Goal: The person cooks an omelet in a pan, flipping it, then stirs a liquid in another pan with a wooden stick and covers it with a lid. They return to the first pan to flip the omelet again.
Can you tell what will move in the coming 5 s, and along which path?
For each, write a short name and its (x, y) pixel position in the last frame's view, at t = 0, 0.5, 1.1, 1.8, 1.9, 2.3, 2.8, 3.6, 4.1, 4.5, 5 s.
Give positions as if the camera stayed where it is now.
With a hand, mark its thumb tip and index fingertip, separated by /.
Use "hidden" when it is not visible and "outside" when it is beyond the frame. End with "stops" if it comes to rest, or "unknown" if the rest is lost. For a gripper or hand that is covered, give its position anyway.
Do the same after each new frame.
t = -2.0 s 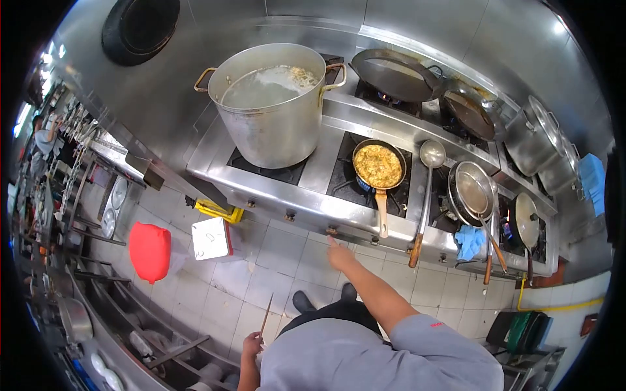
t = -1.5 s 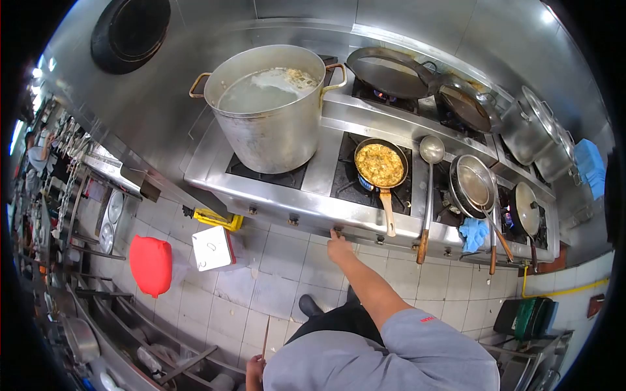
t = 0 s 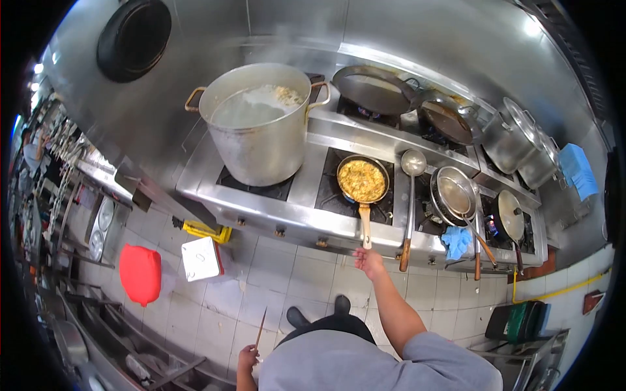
thin wooden stick: (260, 330) (254, 348) (252, 348) (254, 346) (254, 346) (261, 344) (266, 316) (287, 318) (284, 334) (277, 318) (272, 332)
left hand: (257, 349)/(255, 344) (253, 364)/(251, 359) (252, 365)/(250, 361) (252, 365)/(251, 359) (252, 364)/(251, 359) (256, 359)/(255, 354) (263, 334)/(261, 329) (285, 339)/(282, 334) (277, 352)/(277, 348) (271, 338)/(270, 332) (269, 347)/(266, 345)
right hand: (363, 245)/(355, 247) (324, 253)/(328, 242) (321, 252)/(326, 243) (323, 252)/(327, 243) (326, 258)/(328, 251) (377, 235)/(368, 239) (397, 218)/(404, 218) (385, 220)/(387, 224) (370, 224)/(372, 229) (370, 222)/(370, 231) (387, 220)/(393, 220)

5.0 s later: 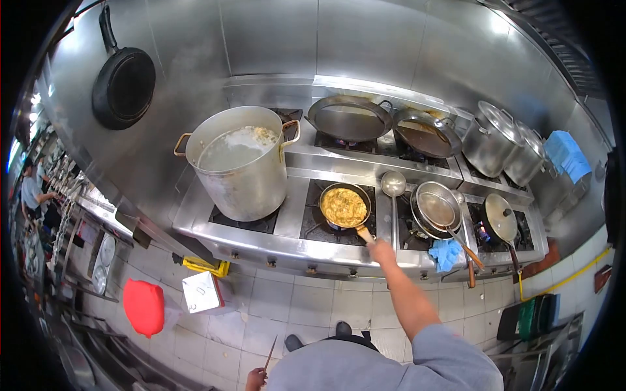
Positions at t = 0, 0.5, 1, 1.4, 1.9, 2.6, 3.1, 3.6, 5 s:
thin wooden stick: (270, 356) (274, 344) (282, 345) (283, 330) (282, 344) (276, 347) (265, 347) (258, 349) (331, 355)
left hand: (267, 370)/(265, 368) (268, 361)/(267, 356) (273, 360)/(273, 355) (274, 346)/(274, 342) (274, 360)/(274, 357) (269, 363)/(269, 359) (256, 363)/(256, 359) (250, 365)/(250, 360) (316, 365)/(315, 361)
right hand: (368, 243)/(375, 242) (360, 250)/(357, 256) (376, 355)/(379, 352) (363, 327)/(364, 328) (365, 245)/(369, 244) (345, 253)/(347, 255) (372, 248)/(379, 248) (333, 253)/(338, 258) (392, 380)/(393, 382)

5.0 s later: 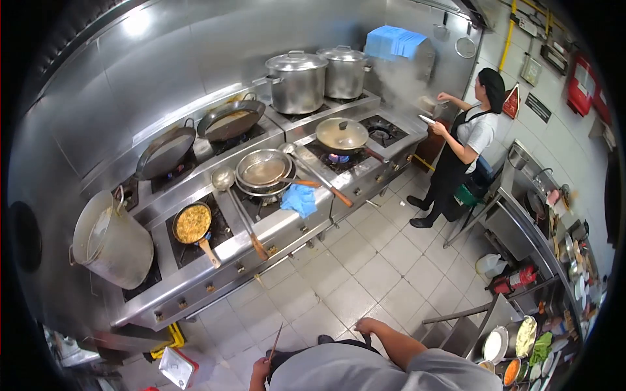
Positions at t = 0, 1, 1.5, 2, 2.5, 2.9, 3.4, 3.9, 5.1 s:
thin wooden stick: (276, 343) (282, 346) (277, 339) (249, 345) (238, 351) (234, 353) (256, 368) (248, 372) (240, 375)
left hand: (270, 359)/(269, 356) (279, 359)/(277, 353) (266, 351)/(265, 347) (240, 356)/(244, 355) (228, 364)/(231, 362) (234, 371)/(233, 367) (260, 383)/(256, 379) (253, 388)/(251, 385) (248, 387)/(247, 387)
right hand: (353, 328)/(359, 329) (358, 323)/(360, 323) (346, 326)/(349, 325) (311, 323)/(316, 321) (289, 317)/(293, 316) (225, 251)/(230, 261) (211, 251)/(217, 254) (218, 242)/(225, 243) (205, 253)/(212, 254)

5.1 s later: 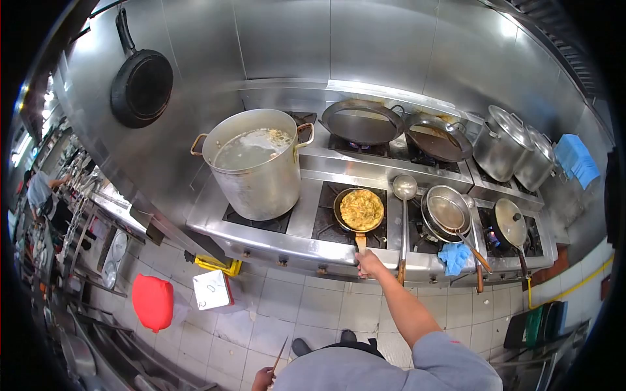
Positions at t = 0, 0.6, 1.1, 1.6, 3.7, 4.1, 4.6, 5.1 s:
thin wooden stick: (280, 355) (276, 359) (281, 356) (276, 358) hidden (269, 361) (266, 360) (273, 356)
right hand: (359, 251)/(362, 255) (390, 237)/(396, 235) (354, 249)/(357, 254) (394, 238)/(400, 237) unknown

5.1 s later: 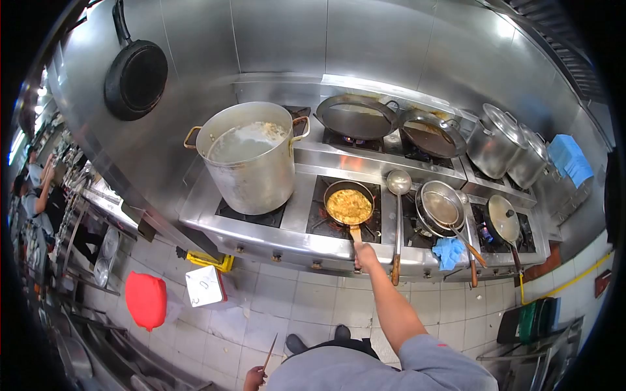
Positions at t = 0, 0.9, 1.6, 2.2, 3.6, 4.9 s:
thin wooden stick: (269, 353) (273, 353) (276, 357) (283, 325) (278, 349) (280, 354)
left hand: (264, 369)/(264, 367) (269, 367)/(268, 365) (266, 370)/(269, 367) (270, 343)/(271, 338) (273, 367)/(271, 362) (276, 371)/(274, 366)
right hand: (352, 242)/(352, 249) (350, 247)/(353, 253) (357, 290)/(354, 296) (364, 315)/(364, 318) (394, 233)/(400, 232) (361, 246)/(367, 247)

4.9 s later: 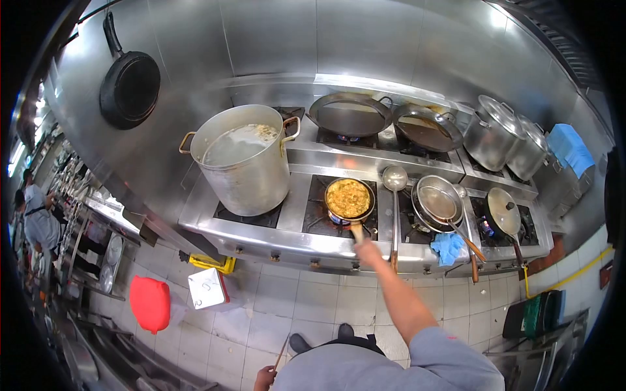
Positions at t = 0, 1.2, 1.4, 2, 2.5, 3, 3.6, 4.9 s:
right hand: (356, 244)/(362, 244) (345, 246)/(348, 251) (347, 240)/(351, 244) (359, 241)/(364, 243) (356, 243)/(362, 248) (345, 247)/(348, 252) (351, 245)/(354, 250) (361, 236)/(368, 238)

